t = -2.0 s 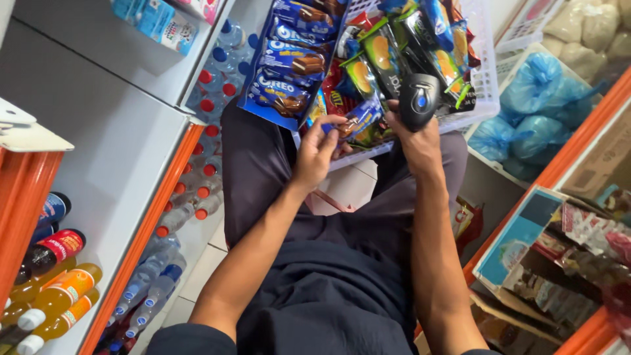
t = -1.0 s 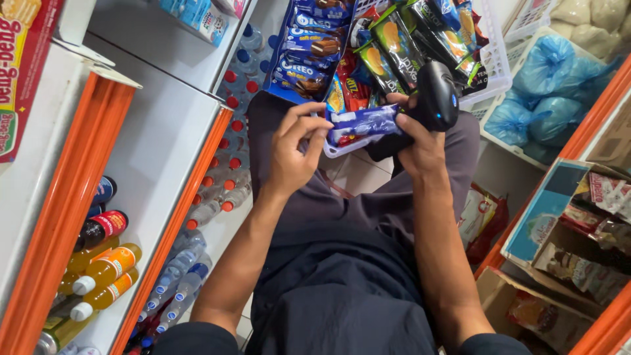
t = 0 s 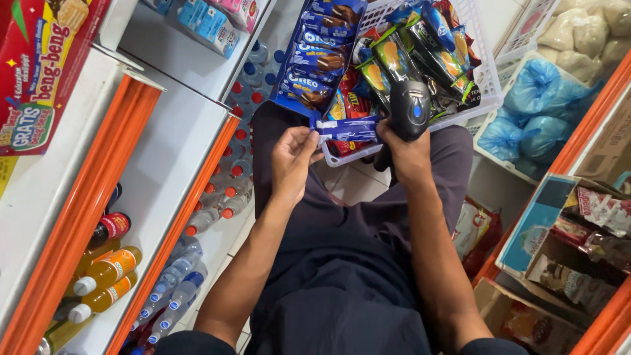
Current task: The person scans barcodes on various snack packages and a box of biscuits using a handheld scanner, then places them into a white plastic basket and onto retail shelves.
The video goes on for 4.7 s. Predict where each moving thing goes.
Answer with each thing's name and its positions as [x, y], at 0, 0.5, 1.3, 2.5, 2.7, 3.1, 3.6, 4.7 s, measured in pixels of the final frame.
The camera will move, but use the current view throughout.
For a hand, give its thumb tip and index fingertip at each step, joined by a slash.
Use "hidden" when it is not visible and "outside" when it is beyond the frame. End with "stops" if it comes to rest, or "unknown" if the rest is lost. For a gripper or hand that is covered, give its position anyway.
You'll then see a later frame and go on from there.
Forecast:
black handheld barcode scanner: [410, 108] [426, 103] [368, 152] [363, 62] [372, 64] [333, 75] [376, 85] [346, 136]
Oreo soft cake packet: [346, 129] [361, 125] [352, 97] [308, 78] [314, 81] [295, 80] [315, 93] [282, 316]
blue Oreo display box: [318, 55] [318, 55] [318, 55] [318, 55] [326, 40] [324, 41] [332, 51] [243, 203]
left hand: [315, 135]/[313, 134] [329, 138]/[328, 131] [325, 110]/[327, 106] [303, 86]/[293, 70] [302, 87]/[293, 68] [294, 80]/[287, 71] [300, 81]/[292, 67] [257, 279]/[201, 205]
right hand: [379, 129]/[384, 123] [396, 120]/[405, 110] [343, 174]/[348, 167] [341, 81]/[346, 68] [349, 82]/[354, 73] [319, 90]/[336, 73] [347, 93]/[358, 85] [317, 187]/[314, 128]

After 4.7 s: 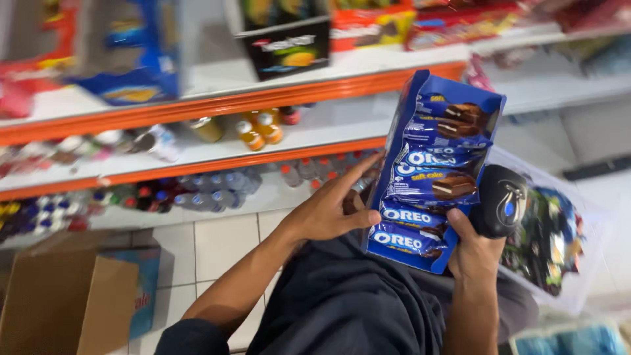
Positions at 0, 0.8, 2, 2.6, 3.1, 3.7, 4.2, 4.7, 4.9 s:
black handheld barcode scanner: [501, 201] [324, 85] [222, 32] [234, 8] [327, 103] [439, 155] [506, 178] [516, 199] [508, 213]
Oreo soft cake packet: [406, 243] [235, 128] outside outside outside hidden hidden hidden hidden
blue Oreo display box: [434, 170] [235, 57] outside outside outside hidden hidden hidden hidden
blue biscuit display box: [128, 54] [128, 54] outside outside [267, 124] [396, 141] [499, 137] [505, 125] [505, 125]
left hand: [377, 221]/[376, 156] [248, 188]/[196, 81] outside [105, 121]/[80, 99] [258, 172]/[237, 113] [366, 157]/[369, 129] [433, 137]/[438, 125] [451, 200]/[468, 191] [448, 195]/[460, 193]
right hand: [448, 214]/[479, 181] [288, 98]/[298, 78] [194, 59]/[217, 27] [193, 42]/[209, 20] [304, 133]/[310, 106] [408, 161]/[425, 147] [485, 163]/[487, 169] [499, 189]/[496, 190] [496, 202]/[492, 203]

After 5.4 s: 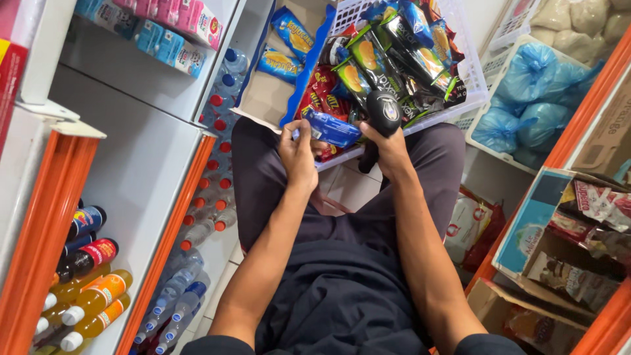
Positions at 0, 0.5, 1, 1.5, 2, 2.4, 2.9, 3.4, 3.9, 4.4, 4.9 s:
black handheld barcode scanner: [383, 113] [412, 105] [359, 140] [345, 142] [360, 99] [335, 64] [351, 65] [347, 72] [393, 89] [440, 108] [417, 102]
blue biscuit display box: [284, 63] [284, 63] [284, 63] [284, 63] [284, 63] [279, 57] [289, 48] [294, 56] [290, 66] stops
blue and yellow biscuit packet: [332, 129] [348, 123] [327, 100] [324, 99] [267, 95] [267, 93] [284, 78] stops
blue and yellow biscuit packet: [416, 23] [416, 23] [416, 23] [416, 23] [416, 23] [416, 23] [416, 23] [416, 23] [416, 23] [413, 44] [391, 104]
left hand: [307, 122]/[308, 124] [318, 124]/[316, 133] [305, 110]/[307, 116] [300, 112]/[305, 116] [278, 105]/[270, 110] [297, 106]/[289, 102] [313, 91]/[305, 84] [297, 98]/[302, 86] [335, 77]/[331, 65] [411, 59]/[399, 68] [378, 141]/[375, 137]
right hand: [361, 126]/[365, 119] [381, 124]/[393, 110] [340, 165]/[344, 151] [326, 167]/[331, 161] [335, 116]/[339, 113] [299, 77]/[320, 72] [328, 84]/[330, 79] [321, 88]/[329, 82] [367, 99]/[366, 94] [416, 109]/[419, 107] [388, 110]/[393, 101]

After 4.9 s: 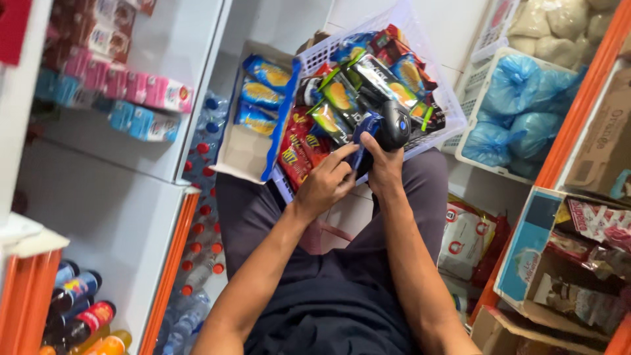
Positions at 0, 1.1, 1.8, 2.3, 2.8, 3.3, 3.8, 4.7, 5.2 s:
black handheld barcode scanner: [392, 126] [355, 152] [306, 183] [323, 156] [303, 116] [310, 124] [392, 134] [396, 136] [385, 142]
blue and yellow biscuit packet: [363, 136] [313, 188] [294, 139] [224, 150] [236, 149] [243, 159] [250, 169] stops
blue and yellow biscuit packet: [352, 46] [352, 46] [352, 46] [352, 46] [352, 46] [352, 46] [352, 46] [374, 104] [339, 162]
left hand: [355, 173]/[351, 170] [315, 173]/[313, 166] [268, 153]/[272, 152] [231, 167]/[229, 167] [270, 159]/[259, 159] [278, 144]/[264, 146] [349, 117]/[347, 105] [346, 134]/[345, 130] [318, 179]/[310, 173]
right hand: [364, 137]/[369, 126] [329, 178]/[333, 164] [285, 203]/[288, 193] [300, 171]/[308, 162] [273, 133]/[286, 133] [291, 140]/[295, 134] [373, 142]/[366, 141] [390, 143]/[378, 140] [358, 153]/[365, 137]

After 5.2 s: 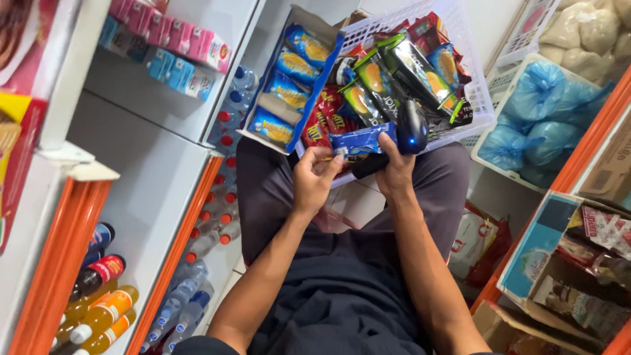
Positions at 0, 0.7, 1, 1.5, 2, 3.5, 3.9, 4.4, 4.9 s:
black handheld barcode scanner: [409, 128] [368, 168] [341, 177] [364, 157] [362, 156] [441, 146] [446, 141] [446, 142] [426, 128]
blue and yellow biscuit packet: [363, 141] [326, 134] [321, 133] [280, 125] [272, 112] [287, 121] stops
blue and yellow biscuit packet: [445, 65] [445, 65] [445, 65] [445, 65] [445, 65] [445, 65] [445, 65] [457, 86] [388, 137]
left hand: [338, 156]/[331, 151] [310, 155]/[309, 154] [304, 153]/[303, 152] [279, 137]/[275, 138] [299, 113]/[297, 111] [426, 86]/[422, 67] [425, 88]/[423, 86] [433, 89]/[434, 84] [352, 158]/[363, 156]
right hand: [381, 136]/[389, 122] [349, 193]/[355, 186] [327, 203]/[333, 196] [345, 173]/[347, 167] [344, 170]/[346, 166] [424, 141]/[423, 139] [431, 135]/[426, 134] [433, 137]/[427, 136] [404, 135]/[403, 127]

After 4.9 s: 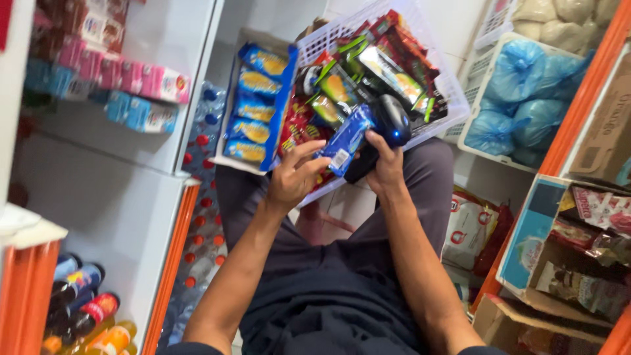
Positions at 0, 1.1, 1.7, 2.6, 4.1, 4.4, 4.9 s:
black handheld barcode scanner: [390, 122] [384, 135] [322, 184] [331, 160] [373, 151] [364, 162] [362, 162]
blue and yellow biscuit packet: [348, 139] [329, 151] [290, 135] [240, 124] [248, 135] stops
blue and yellow biscuit packet: hidden hidden hidden hidden [330, 160] [319, 181] [317, 176]
left hand: [318, 163]/[327, 161] [309, 173]/[308, 170] [277, 162]/[277, 157] [268, 131]/[260, 128] [316, 168]/[317, 165] [298, 178]/[303, 168] [289, 183]/[301, 178]
right hand: [369, 133]/[368, 124] [354, 138]/[367, 133] [313, 215]/[318, 205] [318, 181]/[320, 175] [346, 168]/[355, 136] [337, 184]/[335, 168] [339, 182]/[343, 168]

